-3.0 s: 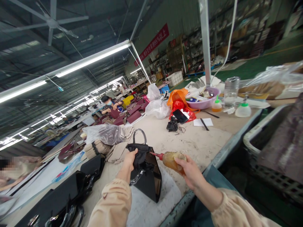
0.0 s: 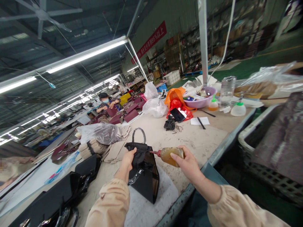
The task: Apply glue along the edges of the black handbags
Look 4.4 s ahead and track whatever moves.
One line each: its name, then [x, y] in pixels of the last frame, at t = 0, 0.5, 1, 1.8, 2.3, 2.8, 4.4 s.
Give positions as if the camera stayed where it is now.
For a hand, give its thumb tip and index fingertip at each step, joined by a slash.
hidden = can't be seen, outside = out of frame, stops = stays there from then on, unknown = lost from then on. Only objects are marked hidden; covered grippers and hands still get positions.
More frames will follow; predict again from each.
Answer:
black handbag: [144, 172] [140, 172] [140, 185] [141, 212] [140, 207] [139, 202] [136, 199]
glue bottle with red nozzle: [171, 156] [185, 161] [222, 181] [193, 167] [182, 145] [185, 149] [175, 156]
left hand: [138, 149]/[137, 148] [132, 152]/[131, 151] unknown
right hand: [172, 153]/[175, 151] [190, 155]/[188, 152] [227, 174]/[220, 168] [203, 168]/[197, 164] [183, 148]/[185, 144] [190, 151]/[192, 148] [151, 204]/[141, 207]

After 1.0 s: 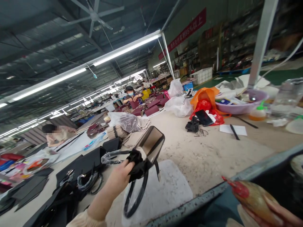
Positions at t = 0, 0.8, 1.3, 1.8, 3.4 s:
black handbag: [157, 174] [155, 196] [154, 191] [154, 187] [153, 183]
glue bottle with red nozzle: [256, 201] [220, 174] [207, 149] [209, 154] [199, 157]
right hand: [263, 197]/[252, 188] [230, 180]/[222, 173] [206, 153]/[208, 149] [214, 159]/[217, 156] [166, 192]/[156, 192]

